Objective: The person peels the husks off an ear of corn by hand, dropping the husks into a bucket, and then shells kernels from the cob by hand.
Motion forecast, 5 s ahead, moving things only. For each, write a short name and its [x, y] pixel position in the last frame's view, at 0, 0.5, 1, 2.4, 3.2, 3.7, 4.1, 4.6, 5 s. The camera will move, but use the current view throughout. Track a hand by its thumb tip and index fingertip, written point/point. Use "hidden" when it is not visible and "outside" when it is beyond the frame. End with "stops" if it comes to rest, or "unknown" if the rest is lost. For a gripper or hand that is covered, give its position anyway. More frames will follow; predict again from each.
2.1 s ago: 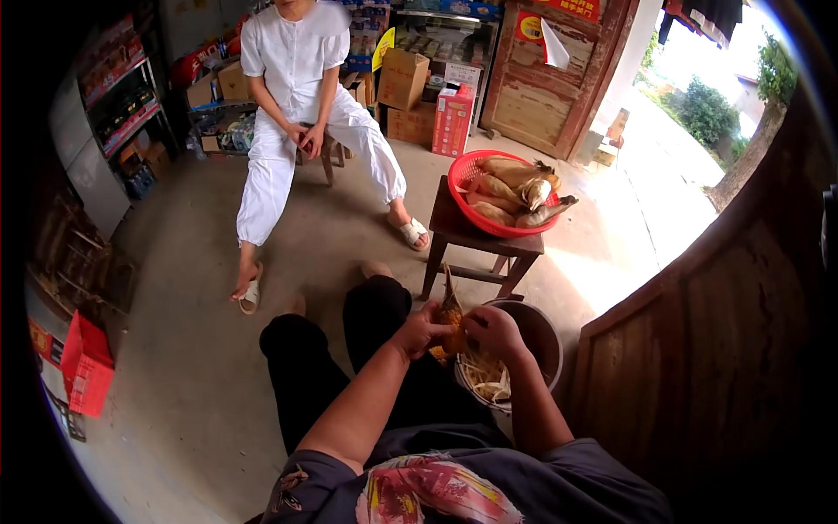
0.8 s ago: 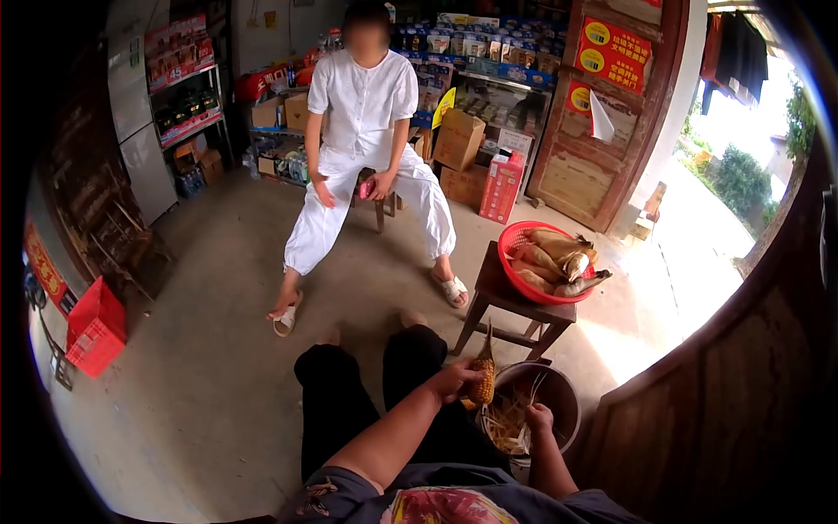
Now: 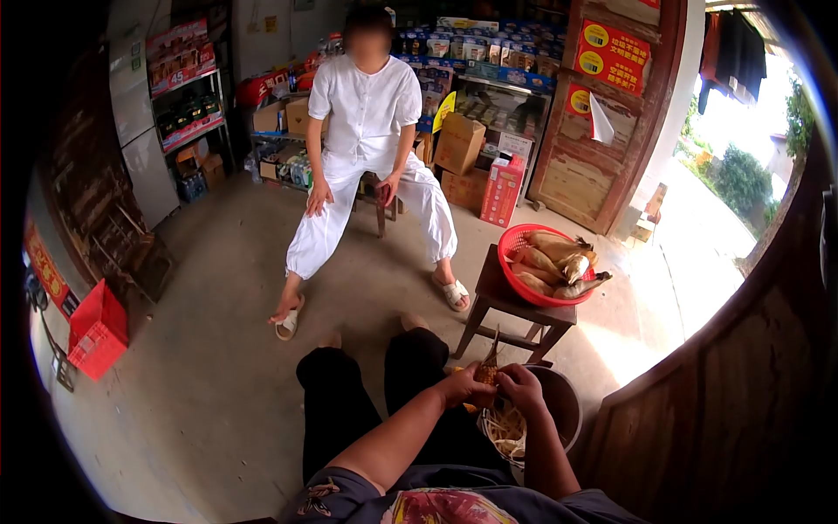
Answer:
right hand: [499, 375]/[499, 374] [498, 380]/[499, 378] [501, 385]/[503, 381] [520, 409]/[522, 409] [496, 374]/[497, 371] [496, 380]/[498, 376] [496, 388]/[497, 385] [498, 388]/[499, 388] [491, 396]/[499, 393]

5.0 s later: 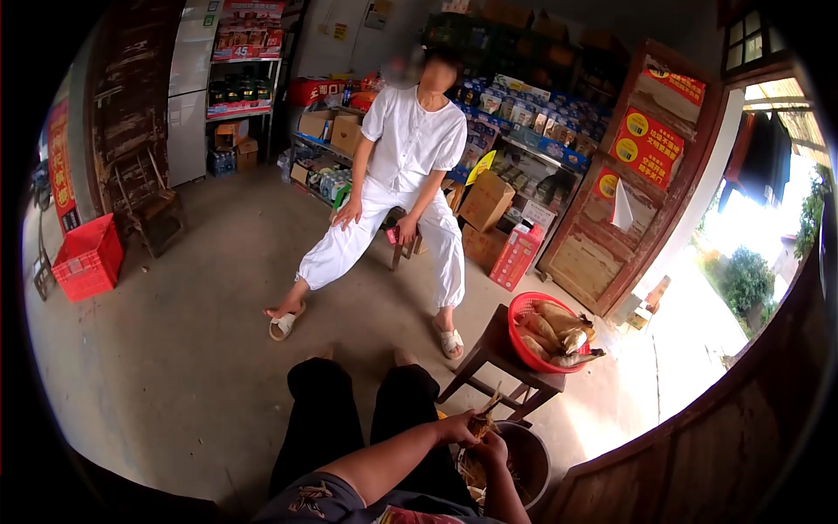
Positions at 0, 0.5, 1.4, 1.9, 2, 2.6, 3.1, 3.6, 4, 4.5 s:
right hand: [471, 442]/[478, 440] [480, 452]/[489, 453] [482, 428]/[479, 428] [480, 434]/[478, 433] [478, 439]/[477, 437] [478, 439]/[481, 438] [474, 437]/[475, 440] [482, 435]/[484, 434] [486, 437]/[483, 436] [477, 439]/[479, 435]

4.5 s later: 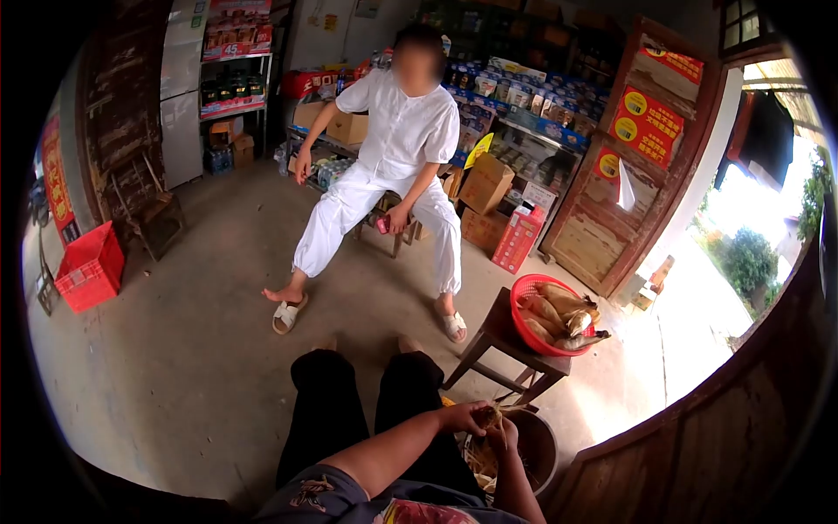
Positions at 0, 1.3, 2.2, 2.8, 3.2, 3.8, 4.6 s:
left hand: [485, 434]/[498, 408] [488, 416]/[490, 400] [487, 426]/[492, 406] [482, 428]/[489, 409] [485, 417]/[487, 400] [487, 415]/[490, 401] [488, 424]/[491, 407]
right hand: [483, 425]/[485, 422] [491, 414]/[491, 415] [487, 415]/[485, 412] [488, 414]/[484, 412] [511, 448]/[513, 454] [510, 425]/[508, 424] [489, 420]/[491, 417]

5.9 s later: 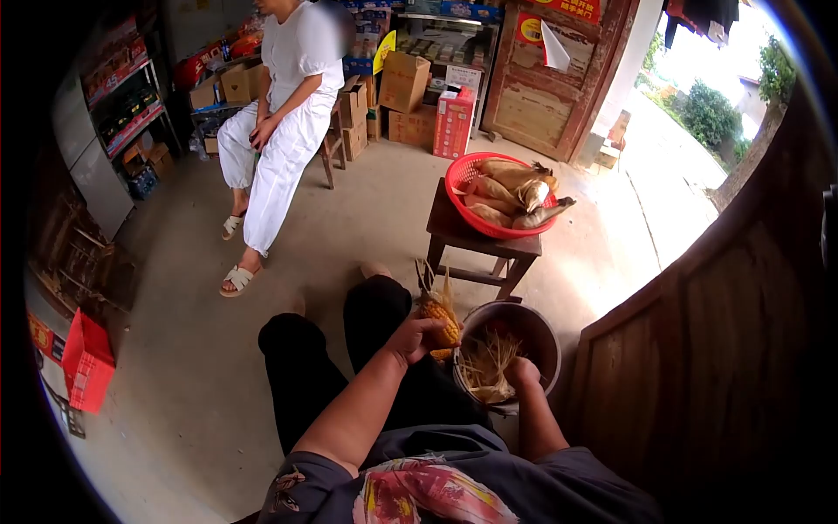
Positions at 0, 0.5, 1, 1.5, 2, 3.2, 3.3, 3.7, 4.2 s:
left hand: [442, 322]/[453, 312] [451, 329]/[457, 322] [463, 334]/[465, 324] [450, 324]/[457, 323] [440, 314]/[450, 310] [459, 332]/[461, 320] [459, 334]/[462, 324] [456, 343]/[462, 335] [459, 343]/[466, 338]
right hand: [509, 366]/[512, 368] [463, 326]/[464, 323] [460, 323]/[457, 317] [515, 341]/[517, 347] [503, 335]/[503, 334] [463, 324]/[469, 324] [465, 325]/[470, 325] [470, 323]/[469, 325] [490, 348]/[497, 346]

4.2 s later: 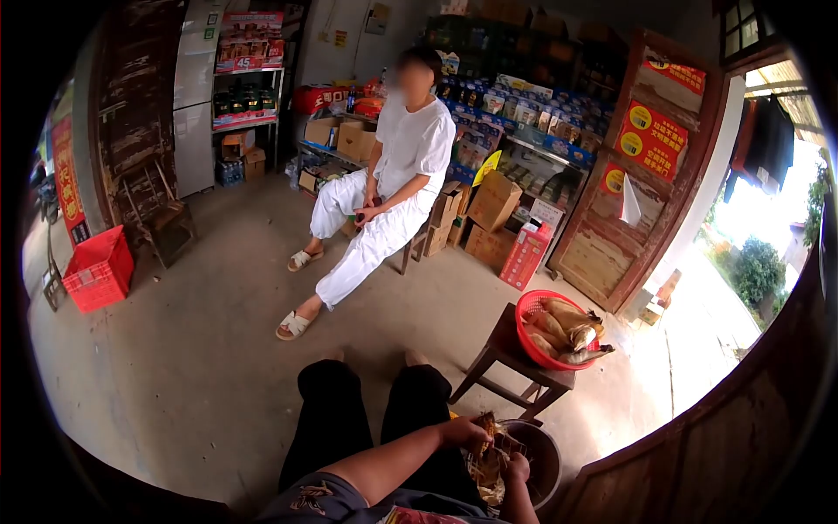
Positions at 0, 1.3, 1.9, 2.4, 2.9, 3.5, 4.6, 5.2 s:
left hand: [490, 437]/[495, 436] [482, 410]/[489, 419] [482, 428]/[495, 417] [489, 435]/[496, 426] [486, 431]/[495, 418] [486, 435]/[495, 419] [486, 442]/[493, 431] [491, 436]/[491, 415]
right hand: [502, 456]/[507, 456] [550, 436]/[542, 440] [524, 422]/[524, 418] [503, 423]/[506, 432] [501, 450]/[507, 450] [504, 422]/[505, 430] [491, 431]/[496, 439] [493, 462]/[498, 460]

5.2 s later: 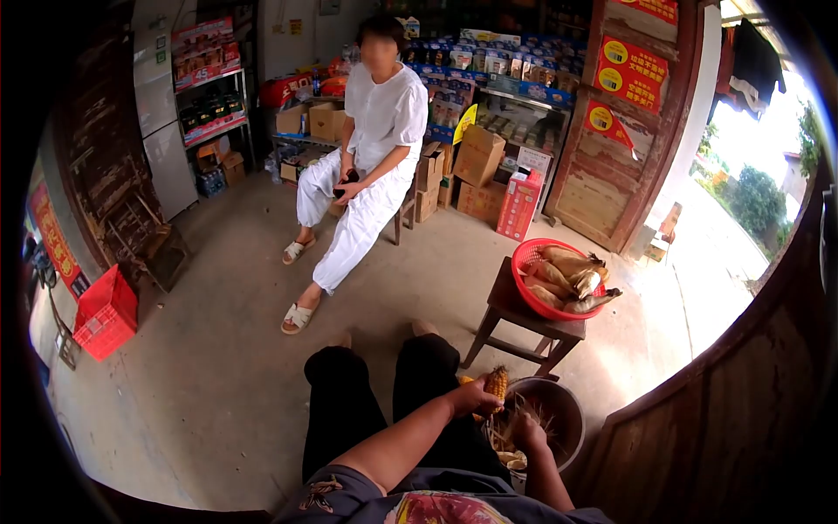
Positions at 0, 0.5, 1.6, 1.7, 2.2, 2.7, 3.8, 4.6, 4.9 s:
right hand: [513, 425]/[518, 422] [501, 398]/[511, 400] [520, 426]/[526, 418] [520, 421]/[525, 410] [509, 384]/[513, 392] [510, 427]/[516, 424] [520, 392]/[522, 400] [515, 382]/[521, 383] [510, 383]/[522, 390]

